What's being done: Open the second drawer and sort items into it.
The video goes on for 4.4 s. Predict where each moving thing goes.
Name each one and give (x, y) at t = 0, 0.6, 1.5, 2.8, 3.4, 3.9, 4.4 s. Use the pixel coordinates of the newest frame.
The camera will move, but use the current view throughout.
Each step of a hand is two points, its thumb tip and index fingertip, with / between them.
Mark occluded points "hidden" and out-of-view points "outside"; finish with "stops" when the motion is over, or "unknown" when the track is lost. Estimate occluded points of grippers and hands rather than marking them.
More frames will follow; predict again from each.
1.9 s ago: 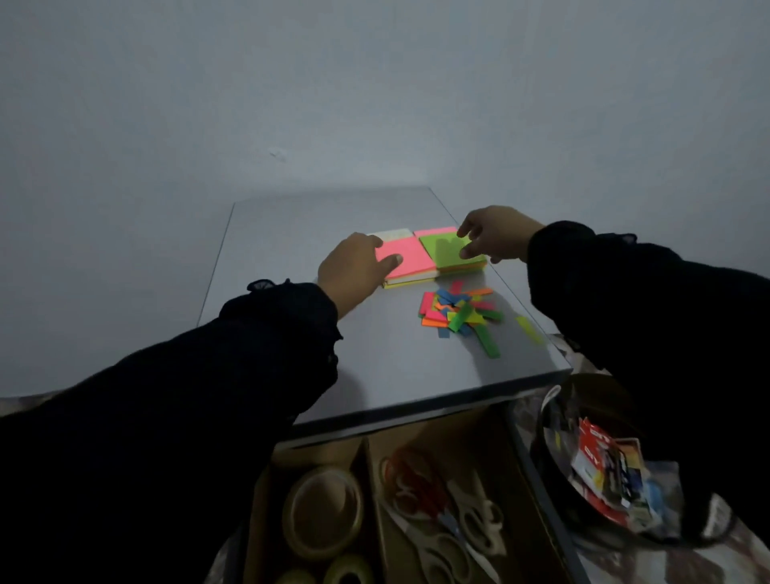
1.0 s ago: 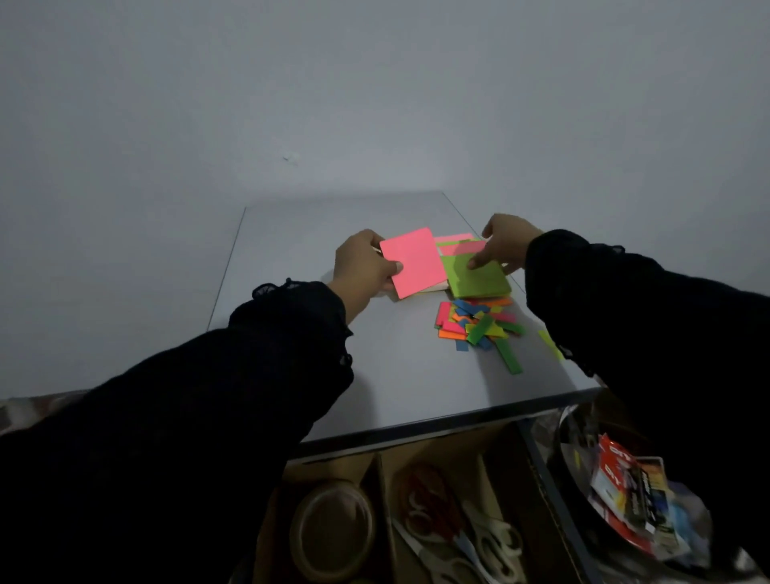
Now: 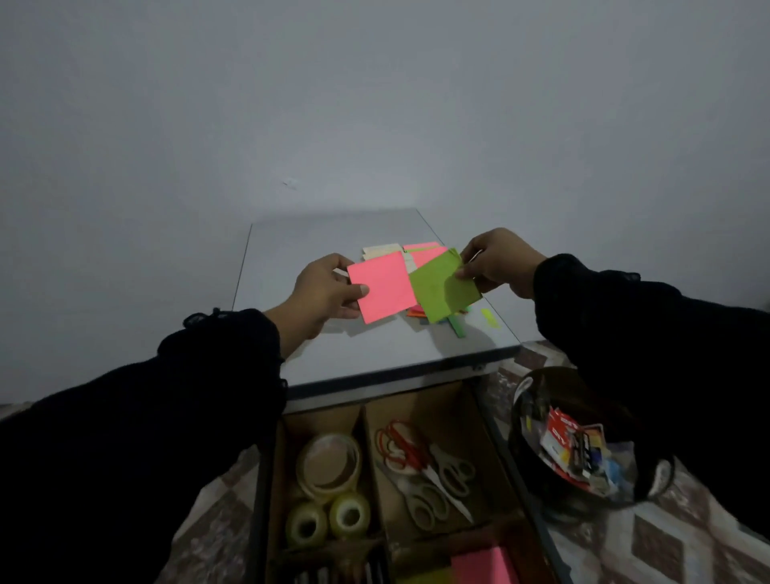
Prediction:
bright pink sticky note pad: (383, 287) (386, 520) (358, 566) outside outside outside outside
green square sticky note pad: (444, 285) (479, 514) outside outside stops
left hand: (365, 290)/(358, 276) (361, 516)/(361, 489) (337, 564)/(333, 539) outside/(431, 564) outside outside/(476, 558) outside/(469, 555)
right hand: (461, 276)/(458, 266) (496, 494)/(497, 474) outside/(446, 568) (532, 548)/(511, 501) (535, 551)/(511, 486) stops

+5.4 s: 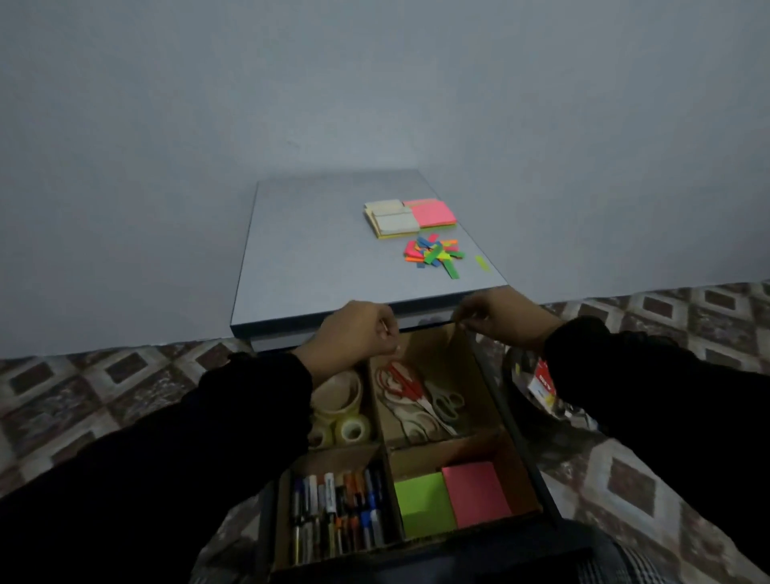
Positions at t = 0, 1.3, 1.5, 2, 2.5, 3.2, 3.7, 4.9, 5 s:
white printed note pad: (396, 222) (397, 219) (392, 212) (381, 257) (377, 405) (376, 465) (366, 460) (451, 488) (458, 486)
pink sticky note pad: (431, 213) (439, 213) (439, 202) (454, 245) (463, 406) (430, 496) (427, 501) (419, 514) (419, 514)
left hand: (398, 345)/(395, 336) (392, 220)/(385, 200) (387, 217)/(384, 196) (376, 259)/(369, 236) (372, 405)/(365, 380) (371, 463)/(362, 436) (362, 459)/(354, 432) (439, 476)/(436, 455) (445, 474)/(444, 457)
right hand: (462, 320)/(453, 316) (444, 203)/(444, 191) (451, 185)/(446, 182) (457, 222)/(451, 219) (475, 387)/(463, 372) (449, 475)/(437, 459) (466, 483)/(441, 465) (509, 457)/(487, 406) (508, 458)/(489, 406)

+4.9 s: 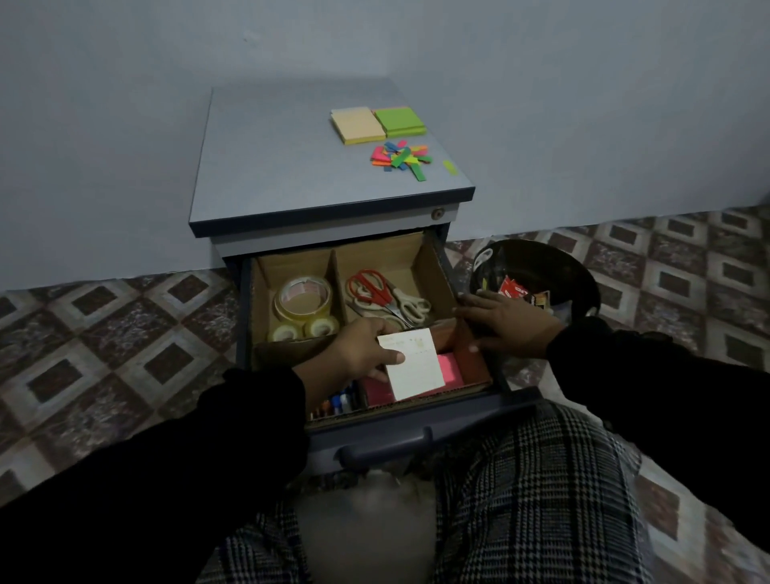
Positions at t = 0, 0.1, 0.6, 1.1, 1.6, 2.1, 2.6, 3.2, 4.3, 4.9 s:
white printed note pad: (411, 364) (418, 364) (435, 368) stops
left hand: (402, 358)/(400, 341) (408, 357)/(407, 344) (426, 366)/(423, 356) (423, 382)/(432, 354) (413, 383)/(417, 359) (417, 381)/(416, 358) (415, 382)/(416, 355) (399, 267)/(394, 265) (359, 136)/(355, 119) (356, 132)/(353, 118)
right hand: (467, 343)/(449, 302) (466, 344)/(451, 303) (467, 344)/(451, 304) (470, 342)/(452, 304) (470, 345)/(453, 305) (469, 344)/(451, 305) (469, 345)/(452, 305) (448, 240)/(443, 237) (398, 126)/(400, 98) (408, 126)/(418, 105)

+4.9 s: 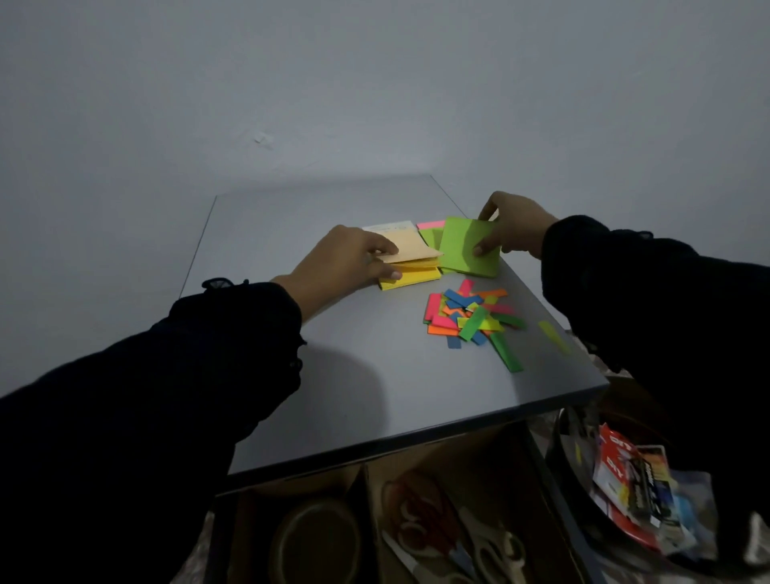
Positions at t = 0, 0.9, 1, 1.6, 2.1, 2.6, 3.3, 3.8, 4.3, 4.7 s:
beige sticky note pad: (405, 246) (389, 221) (378, 220) (362, 426) outside outside outside outside outside outside
green square sticky note pad: (469, 247) (473, 234) (475, 229) (546, 474) outside outside outside outside outside outside
left hand: (400, 273)/(394, 248) (357, 212)/(368, 209) (346, 196)/(355, 191) (319, 388)/(327, 371) outside outside outside outside outside outside
right hand: (472, 255)/(483, 223) (486, 233)/(483, 213) (488, 225)/(486, 204) (546, 416)/(536, 368) outside outside outside outside outside outside

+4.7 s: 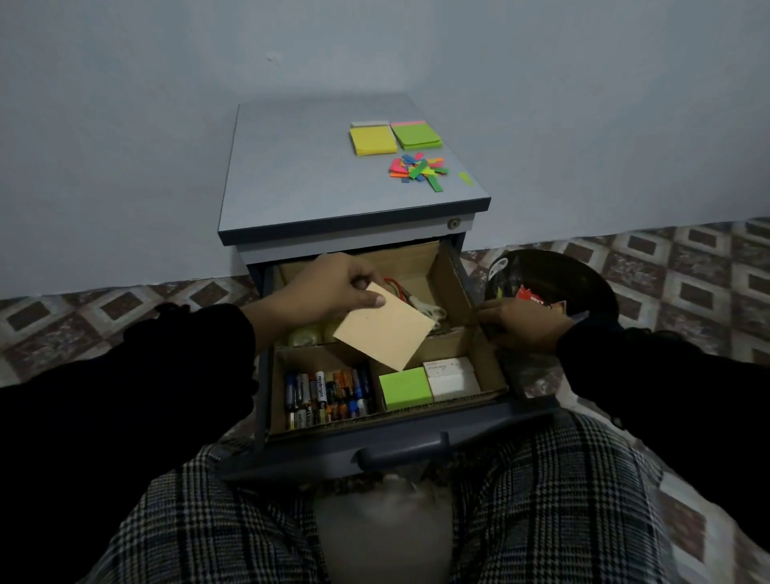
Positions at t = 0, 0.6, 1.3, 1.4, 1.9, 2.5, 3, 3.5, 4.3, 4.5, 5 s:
beige sticky note pad: (385, 326) (449, 371) (443, 379) stops
yellow rectangular sticky note pad: (373, 140) (373, 140) (373, 140) (373, 140) (373, 140) (373, 140) (373, 140) (376, 144) (373, 139) (370, 139) (357, 118)
green rectangular sticky note pad: (417, 136) (417, 136) (417, 136) (417, 136) (417, 136) (417, 136) (417, 136) (414, 135) (417, 136) (419, 137) (418, 103)
left hand: (382, 296)/(384, 289) (419, 354)/(421, 347) (437, 376)/(423, 367) (437, 372)/(419, 365) (436, 364)/(419, 361) (421, 294)/(421, 295) (379, 158)/(377, 161) (370, 145)/(356, 124) (363, 140)/(354, 117) (358, 139)/(351, 118) (344, 113)/(337, 91)
right hand: (486, 330)/(460, 315) (494, 339)/(463, 315) (497, 339)/(465, 316) (497, 341)/(465, 316) (496, 340)/(466, 316) (491, 284)/(468, 271) (433, 148)/(427, 145) (415, 143)/(413, 122) (411, 147)/(412, 115) (412, 149)/(417, 116) (430, 87)/(426, 77)

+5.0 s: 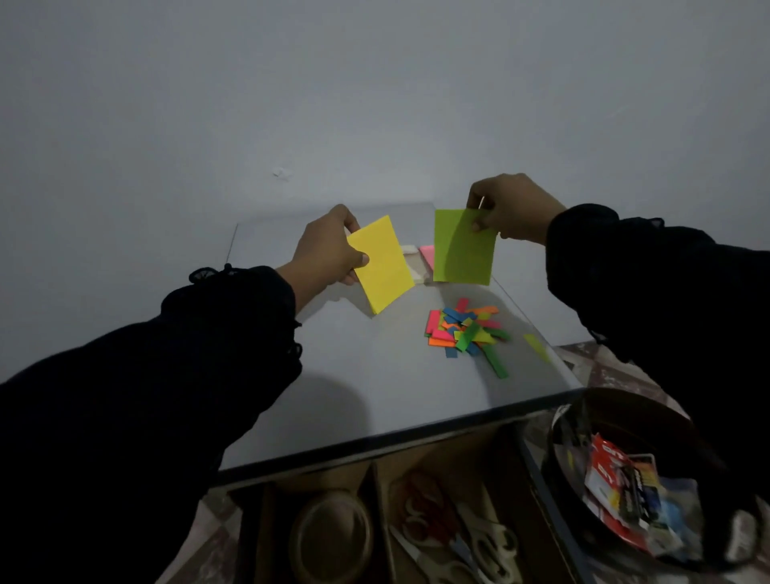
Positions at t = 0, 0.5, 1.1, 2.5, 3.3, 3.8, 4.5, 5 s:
yellow rectangular sticky note pad: (381, 264) (389, 402) outside outside outside outside outside outside
green rectangular sticky note pad: (464, 246) (501, 380) outside outside outside outside hidden hidden
left hand: (364, 259)/(356, 234) (368, 392)/(359, 352) outside outside outside outside outside outside
right hand: (478, 224)/(471, 209) (517, 334)/(515, 310) outside/(513, 571) outside outside outside outside outside

